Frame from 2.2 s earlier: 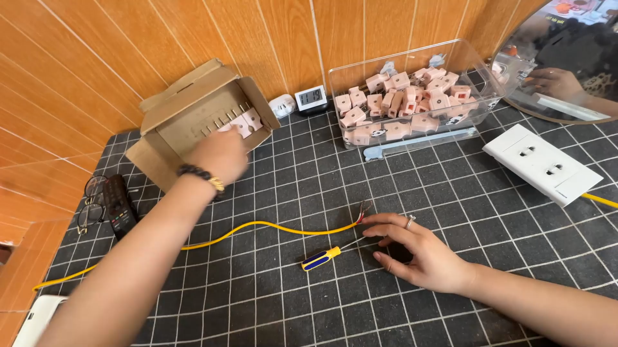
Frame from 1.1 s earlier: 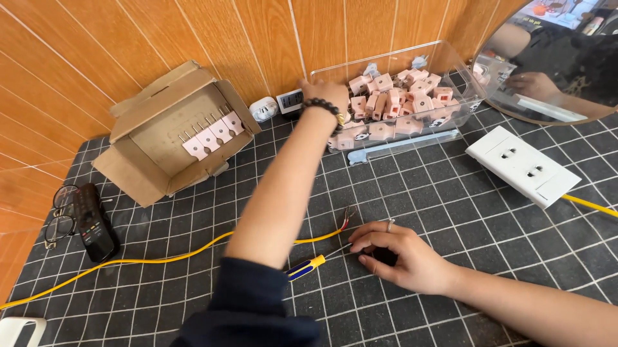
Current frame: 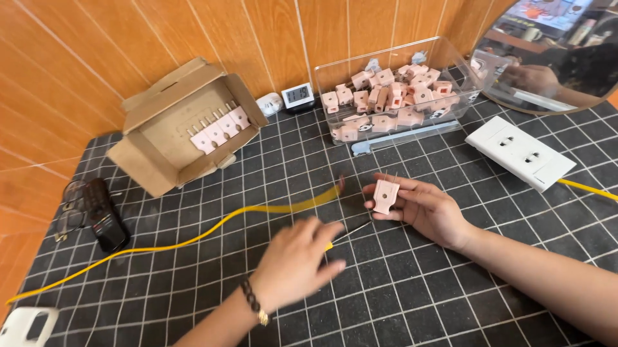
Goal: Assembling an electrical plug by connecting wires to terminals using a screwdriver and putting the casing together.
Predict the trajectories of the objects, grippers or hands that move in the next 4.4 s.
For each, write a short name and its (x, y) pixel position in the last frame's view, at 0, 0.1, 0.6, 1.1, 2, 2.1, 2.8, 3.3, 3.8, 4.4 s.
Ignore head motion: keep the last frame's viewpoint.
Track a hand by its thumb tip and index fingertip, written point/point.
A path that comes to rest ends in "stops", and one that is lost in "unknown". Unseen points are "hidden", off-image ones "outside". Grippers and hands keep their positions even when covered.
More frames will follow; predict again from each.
yellow and blue screwdriver: (330, 246) (331, 251) (324, 230) (331, 228) (321, 233) (319, 227) (319, 233) (323, 230) (317, 226) (322, 232)
left hand: (345, 264)/(341, 226) (332, 257)/(347, 233) (330, 240)/(328, 221) (331, 238)/(332, 223) (326, 241)/(339, 221) (322, 237)/(324, 214) (304, 230)/(320, 227) (313, 229)/(323, 219) (321, 233)/(324, 210) (311, 225)/(324, 220)
right hand: (399, 190)/(372, 176) (400, 193)/(373, 177) (393, 201)/(376, 186) (401, 192)/(370, 188) (389, 225)/(374, 207) (392, 211)/(378, 190) (387, 221)/(373, 199) (387, 214)/(373, 196) stops

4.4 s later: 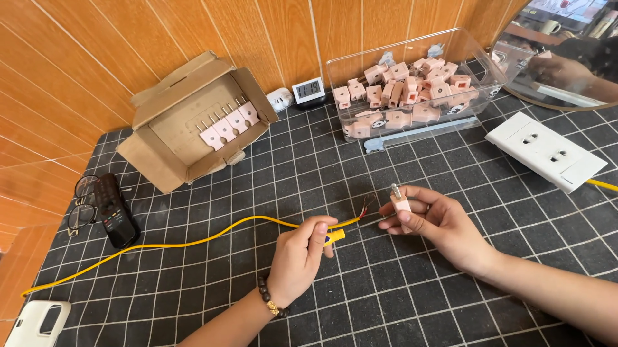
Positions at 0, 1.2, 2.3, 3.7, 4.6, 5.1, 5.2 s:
pink plug casing, ribbed half: (402, 208) (400, 208) (401, 209) (411, 195) (417, 198) (451, 157) (448, 157)
left hand: (322, 228)/(335, 223) (341, 240)/(341, 223) (344, 241)/(348, 228) (339, 238)/(340, 230) stops
right hand: (403, 216)/(389, 197) (400, 213)/(387, 197) (401, 204)/(382, 197) (427, 211)/(405, 181) (421, 212)/(402, 192) (438, 166)/(435, 156) (447, 164)/(438, 153)

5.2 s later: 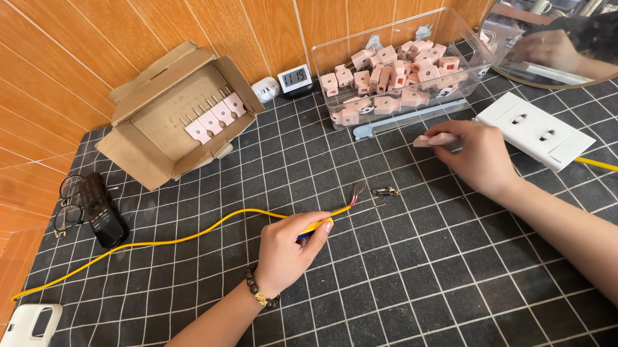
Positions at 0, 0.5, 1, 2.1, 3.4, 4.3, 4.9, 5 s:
pink plug casing, ribbed half: (440, 139) (425, 160) (438, 151) (403, 153) (426, 154) (429, 148) stops
pink plug casing, cover half: (421, 143) (415, 154) (428, 157) stops
right hand: (439, 146)/(430, 135) (433, 166)/(419, 156) (428, 159)/(423, 149) (430, 178)/(418, 120) (440, 166)/(435, 150) (427, 165)/(433, 144) (397, 202)/(388, 192) (399, 201)/(388, 192)

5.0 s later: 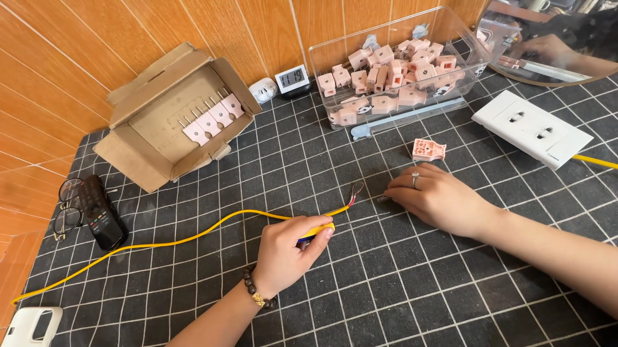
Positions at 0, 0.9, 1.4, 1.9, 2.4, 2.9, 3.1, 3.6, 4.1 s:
metal plug pin: (382, 194) (404, 207) (405, 206) (403, 206) (403, 203) stops
left hand: (329, 231)/(332, 222) (321, 229)/(321, 215) (332, 237)/(335, 226) (327, 237)/(341, 225) (330, 231)/(335, 219) (321, 228)/(335, 229) (331, 232)/(339, 221) (323, 226)/(336, 223) (327, 229)/(333, 224)
right hand: (398, 201)/(387, 193) (405, 195)/(410, 196) (404, 202)/(402, 200) (400, 210)/(398, 210) (398, 208)/(398, 209) (396, 208)/(397, 211) (396, 205)/(399, 209) (395, 203)/(399, 210) (394, 203)/(395, 206)

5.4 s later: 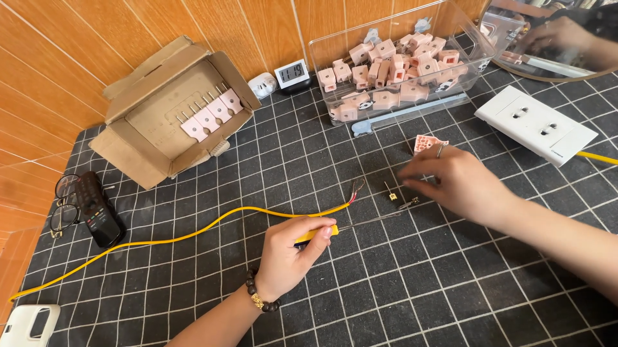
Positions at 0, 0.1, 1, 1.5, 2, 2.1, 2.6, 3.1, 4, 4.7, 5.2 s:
yellow and blue screwdriver: (323, 232) (324, 232) (322, 228) (328, 226) (324, 222) (324, 221) (327, 227) (321, 222) (354, 255) stops
yellow cable with stripped end: (211, 224) (211, 224) (211, 224) (211, 224) (211, 224) (211, 224) (211, 224) (211, 224) (211, 224) (215, 244) (215, 237)
metal plug pin: (409, 203) (405, 205) (400, 189) (399, 194) (398, 190) (398, 191) (397, 193) (396, 192) (396, 213) (393, 185) (386, 205)
left hand: (328, 232)/(335, 225) (328, 230)/(335, 225) (325, 230)/(330, 219) (329, 229)/(332, 221) (328, 229)/(332, 208) (325, 224)/(331, 212) (316, 222)/(331, 215) (328, 226)/(332, 212) (354, 259)/(354, 236) (331, 233)/(347, 217) (337, 236)/(356, 225)
right hand: (406, 188)/(399, 178) (413, 204)/(404, 198) (406, 197)/(397, 194) (405, 200)/(396, 194) (400, 198)/(393, 191) (400, 199)/(393, 191) (398, 201)/(392, 194) (398, 199)/(392, 193) (396, 219)/(396, 222) (397, 189)/(385, 186) (389, 207)/(379, 205)

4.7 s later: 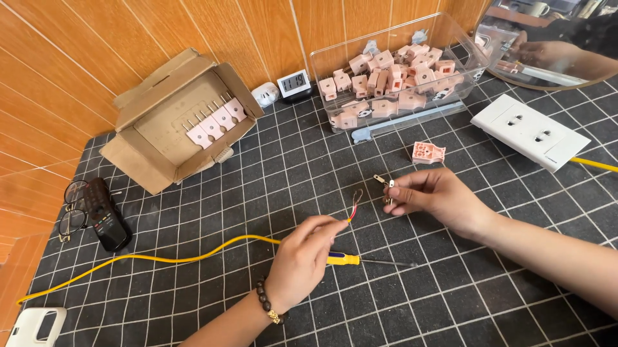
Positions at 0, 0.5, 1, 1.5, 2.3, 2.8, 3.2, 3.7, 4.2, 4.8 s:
yellow and blue screwdriver: (348, 259) (348, 259) (348, 259) (348, 259) (348, 259) (321, 230) (312, 232) (316, 230) (319, 231) (322, 232)
metal plug pin: (390, 192) (384, 211) (381, 222) (382, 230) (390, 193) (386, 205) stops
left hand: (330, 239)/(345, 223) (336, 242)/(354, 230) (333, 249)/(353, 234) (330, 248)/(350, 233) (357, 271)/(342, 252) (324, 237)/(329, 223) (319, 229)/(321, 226) (321, 237)/(332, 235) (327, 242)/(329, 231) (326, 240)/(324, 222)
right hand: (394, 195)/(383, 193) (387, 214)/(377, 211) (385, 223)/(378, 224) (387, 236)/(377, 231) (394, 194)/(387, 196) (388, 206)/(381, 204) stops

